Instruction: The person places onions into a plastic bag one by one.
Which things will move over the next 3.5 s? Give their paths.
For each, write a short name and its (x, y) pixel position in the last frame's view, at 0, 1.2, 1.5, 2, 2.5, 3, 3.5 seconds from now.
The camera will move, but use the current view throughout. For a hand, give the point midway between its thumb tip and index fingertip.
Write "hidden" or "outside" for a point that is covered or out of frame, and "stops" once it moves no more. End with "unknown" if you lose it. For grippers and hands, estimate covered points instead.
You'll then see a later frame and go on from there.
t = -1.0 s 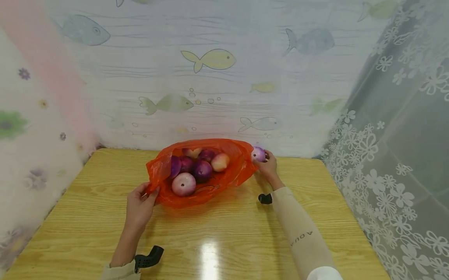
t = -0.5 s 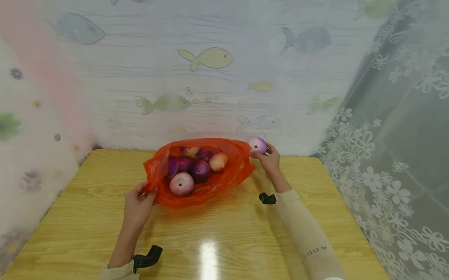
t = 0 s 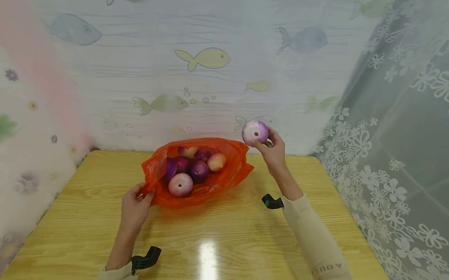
pale purple and white onion: (255, 133) (203, 172) (197, 166) (197, 151) (203, 152) stops
right hand: (256, 133) (203, 171) (197, 164) (196, 149) (203, 148) (204, 147) (208, 152)

